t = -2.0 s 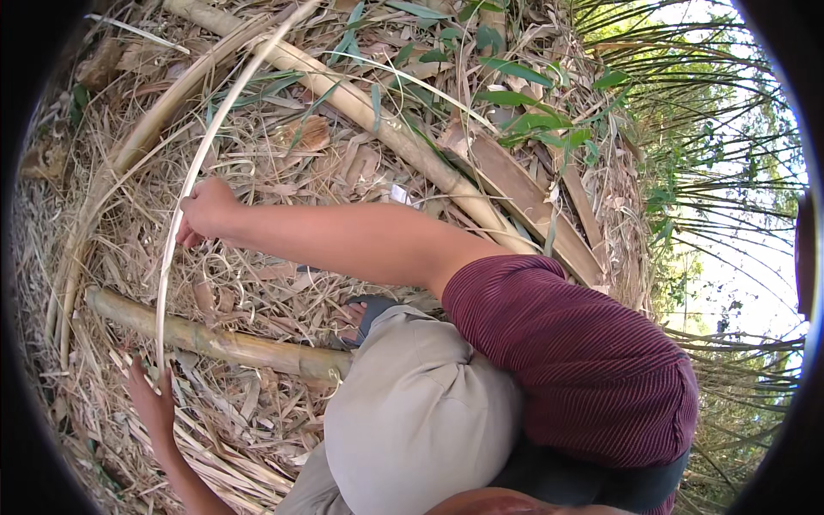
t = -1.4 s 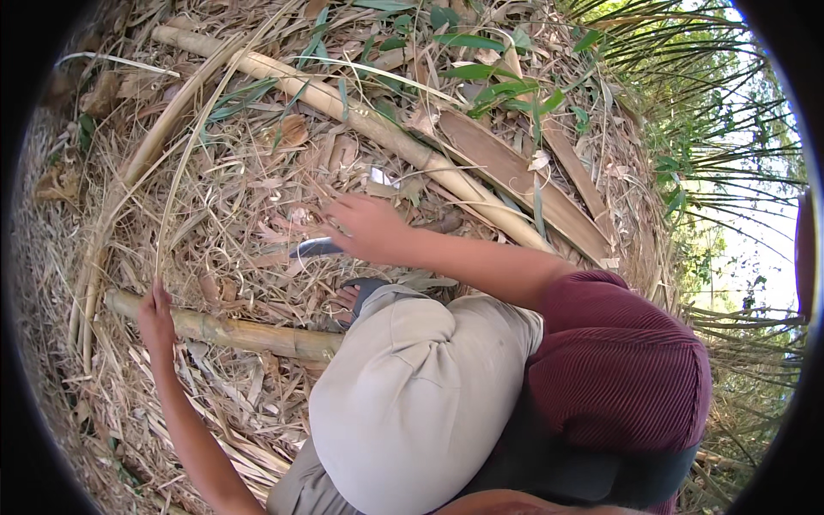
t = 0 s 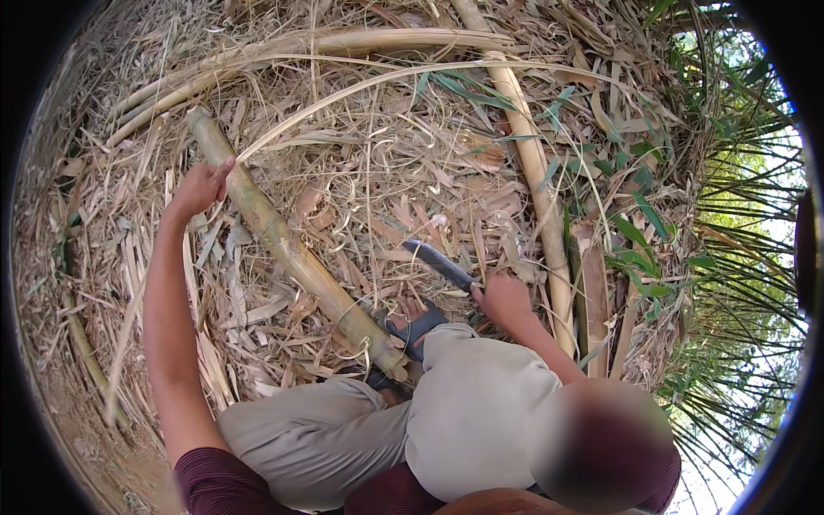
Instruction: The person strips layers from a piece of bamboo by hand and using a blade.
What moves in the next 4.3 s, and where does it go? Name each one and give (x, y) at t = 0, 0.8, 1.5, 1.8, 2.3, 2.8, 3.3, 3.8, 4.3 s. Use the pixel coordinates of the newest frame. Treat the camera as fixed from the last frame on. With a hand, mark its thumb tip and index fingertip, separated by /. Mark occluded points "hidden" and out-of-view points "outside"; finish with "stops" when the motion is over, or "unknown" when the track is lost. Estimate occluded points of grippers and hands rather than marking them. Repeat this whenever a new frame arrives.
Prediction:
long thin bamboo strip: (290, 122) (278, 113) (271, 124) (268, 130) (261, 143) (348, 97) stops
thick bamboo log: (294, 255) (290, 245) (297, 241) (339, 207) (500, 296) (609, 421) (552, 446) (570, 408) (570, 408)
wide brown split bamboo piece: (626, 328) (626, 328) (626, 328) (626, 328) (626, 328) (626, 328) (626, 328) (637, 304) (630, 279)
left hand: (233, 160)/(213, 198) (222, 139)/(205, 140) (178, 267)/(153, 252) (167, 272)/(164, 269) (137, 294)/(138, 304) (172, 256)/(163, 247) (202, 256)/(188, 234) (205, 371)/(180, 344) (153, 459)/(101, 414)
right hand: (471, 292)/(490, 289) (305, 286)/(311, 246) (297, 280)/(306, 226) (305, 225)/(299, 165) (551, 385)/(563, 344) (592, 461)/(614, 455) (551, 455)/(553, 463) (608, 348)/(627, 339) (604, 326)/(626, 317)

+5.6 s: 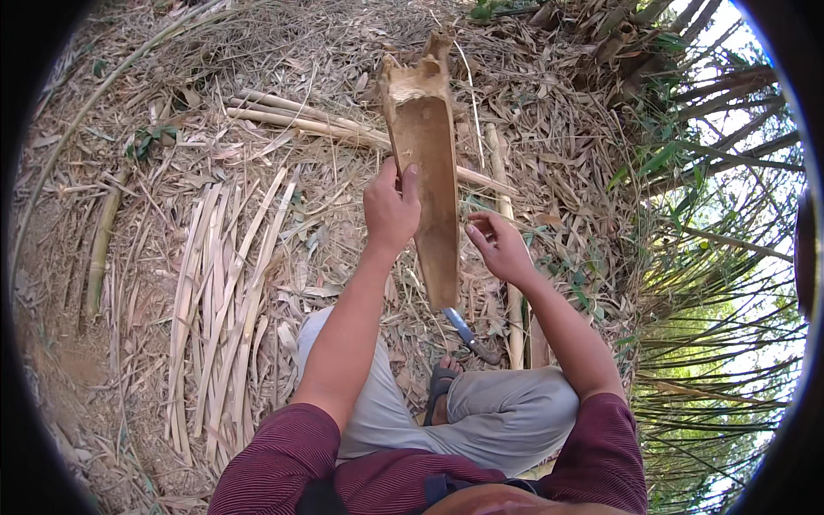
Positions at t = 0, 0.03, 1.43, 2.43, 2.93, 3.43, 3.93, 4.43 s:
machete with wooden handle: (466, 335) (466, 335) (448, 323) (557, 179) (537, 173) (574, 201) (554, 187) (560, 181)
wide brown split bamboo piece: (427, 180) (431, 184) (468, 188) (483, 198) (502, 206) (522, 226) (512, 210) (518, 210)
left hand: (414, 168)/(411, 170) (416, 170)/(411, 170) (461, 183)/(455, 175) (482, 185)/(472, 183) (476, 172)/(461, 171) outside outside (559, 257)/(510, 265)
right hand: (469, 232)/(475, 216) (469, 229)/(473, 214) (464, 356)/(476, 344) (536, 240)/(527, 243) (505, 238)/(500, 244) (539, 242)/(536, 253) (519, 233)/(518, 240) (520, 236)/(514, 242)

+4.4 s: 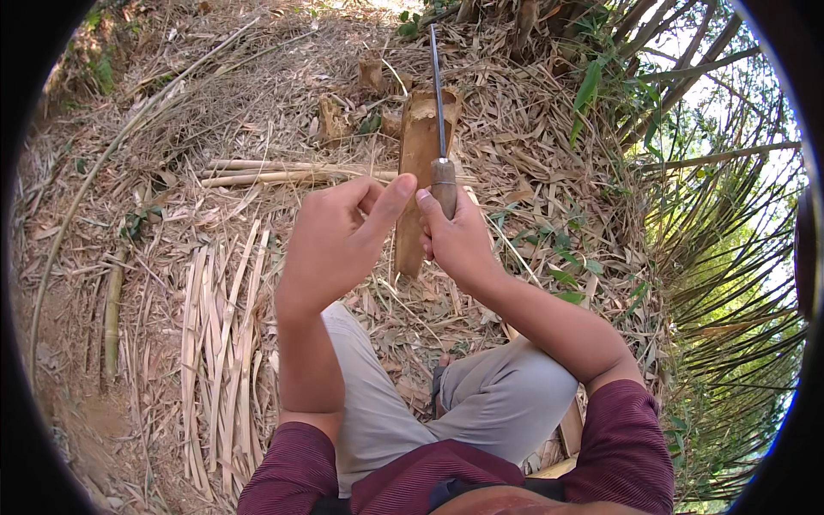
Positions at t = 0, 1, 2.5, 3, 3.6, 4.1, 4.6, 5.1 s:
machete with wooden handle: (440, 129) (388, 133) (387, 113) (433, 125) (411, 119) (433, 149) (397, 206) (378, 183)
thick bamboo log: (554, 471) hidden (551, 474) (597, 450) (747, 277) (682, 226) (555, 264) (586, 218)
wide brown split bamboo piece: (417, 174) (403, 188) (434, 207) (452, 196) (430, 190) (430, 202) (415, 201) (392, 176)
left hand: (407, 182)/(392, 217) (386, 174)/(379, 196) (384, 144)/(352, 159) (410, 162)/(383, 170) (381, 158)/(365, 159) (397, 185)/(386, 183) (365, 228)/(358, 225) (361, 219)/(355, 217)
right hand: (420, 195)/(423, 205) (415, 185)/(448, 143) (526, 476)/(548, 495) (555, 460)/(567, 469) (679, 239)/(719, 224) (617, 250)/(642, 213) (563, 309)/(569, 278) (561, 255)/(584, 229)

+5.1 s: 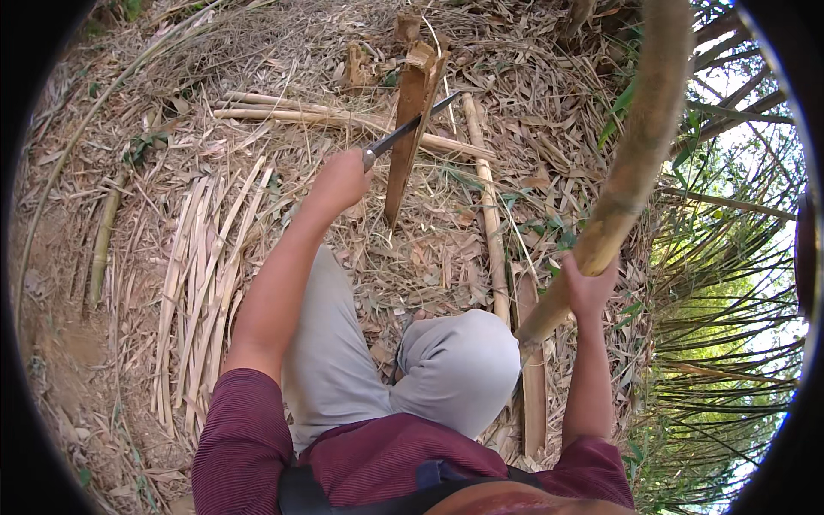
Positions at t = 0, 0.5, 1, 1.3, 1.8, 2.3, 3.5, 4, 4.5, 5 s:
machete with wooden handle: (393, 136) (399, 157) (390, 163) (390, 164) (395, 170) (407, 179) (372, 215) (370, 213) (370, 225) hidden
thick bamboo log: (608, 225) (518, 227) (492, 264) (514, 260) (518, 244) (503, 299) (444, 311) stops
wide brown split bamboo piece: (408, 131) (418, 125) (417, 131) (413, 132) (422, 140) (442, 140) (410, 148) (364, 122) (348, 111) (360, 94)
left hand: (367, 170)/(361, 167) (370, 181)/(374, 179) (364, 184)/(367, 179) (363, 188)/(359, 184) (370, 193)/(364, 188) (382, 199)/(377, 197) (393, 131)/(388, 108) (383, 126)/(374, 119) (359, 112)/(346, 100) (377, 94)/(357, 86)
right hand: (568, 253)/(597, 233) (501, 301)/(530, 280) (495, 334)/(528, 318) (529, 339)/(559, 307) (497, 295)/(532, 267) (493, 366)/(521, 345) (437, 134)/(448, 125) (383, 165)/(401, 131) (370, 159)/(384, 129) (369, 152)/(389, 119)

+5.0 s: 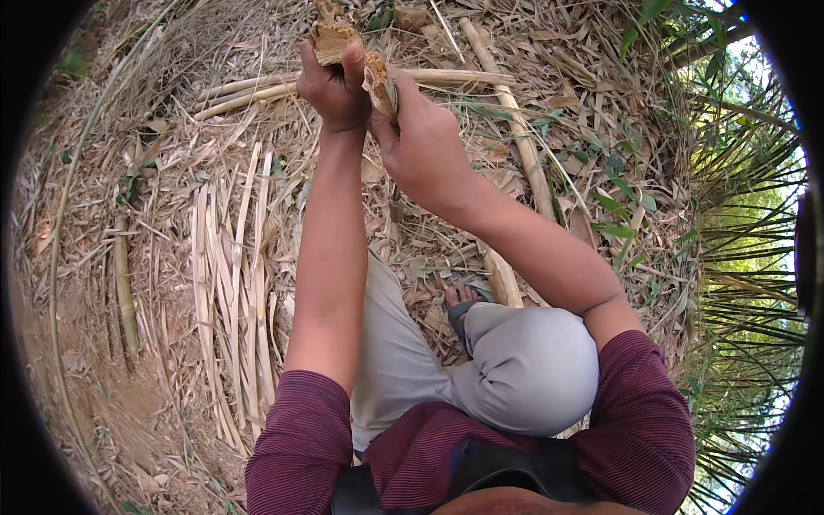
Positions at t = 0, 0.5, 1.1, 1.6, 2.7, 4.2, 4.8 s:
wide brown split bamboo piece: (335, 46) (362, 94) (394, 98) (418, 102) (391, 126) (317, 119) (332, 101)
narrow brown bamboo slat: hidden hidden hidden hidden hidden (535, 150) (508, 137)
left hand: (358, 40)/(329, 38) (373, 32)/(335, 24) (432, 32)/(378, 24) (439, 9)/(428, 10) (386, 2)/outside (231, 18)/(229, 26) (185, 41)/(200, 53)
right hand: (370, 117)/(383, 67) (368, 117)/(379, 85) (414, 82)/(427, 73) (446, 49)/(451, 49) (405, 55)/(403, 19) (677, 135)/(683, 117) (564, 212)/(567, 207)

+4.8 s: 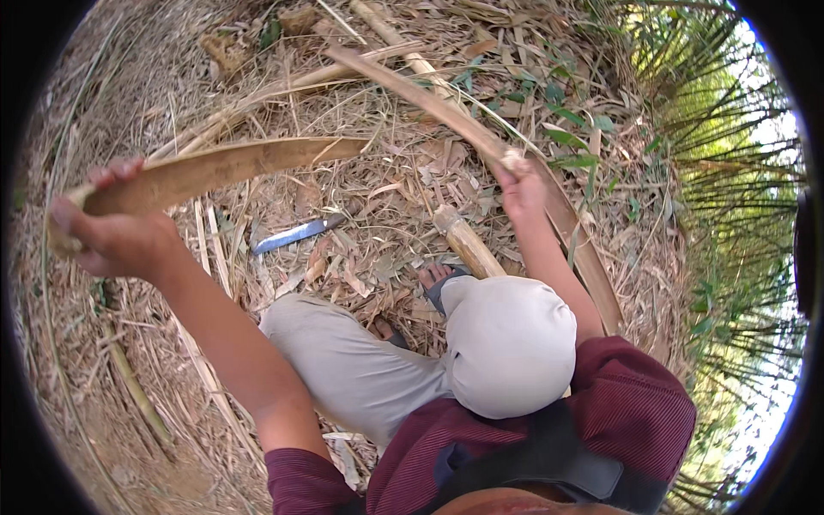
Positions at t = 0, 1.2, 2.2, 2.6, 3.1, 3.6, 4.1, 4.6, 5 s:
long thin bamboo strip: hidden (300, 142) (284, 168) (253, 156) (293, 134) (319, 136) (309, 143) (314, 149) (328, 142)
wide brown split bamboo piece: (212, 167) (338, 105) (366, 109) (340, 109) (315, 125) (353, 110) (349, 110) (354, 99) (357, 114)
narrow brown bamboo slat: (431, 106) (379, 100) (374, 93) (344, 87) (313, 106) (355, 101) (350, 102) (360, 94) (361, 106)
left hand: (56, 199)/(80, 189) (205, 113)/(207, 125) (250, 222)/(246, 238) (223, 217)/(223, 236) (268, 184)/(270, 202) (283, 188)/(283, 206) (268, 197)/(264, 213) (275, 203)/(270, 217) (272, 217)/(268, 229)
right hand: (515, 162)/(517, 156) (422, 192)/(435, 170) (425, 179)/(441, 156) (409, 182)/(426, 160) (398, 183)/(410, 158) (415, 173)/(428, 151) (419, 170)/(428, 146) (418, 166)/(429, 145) (421, 175)/(432, 156)

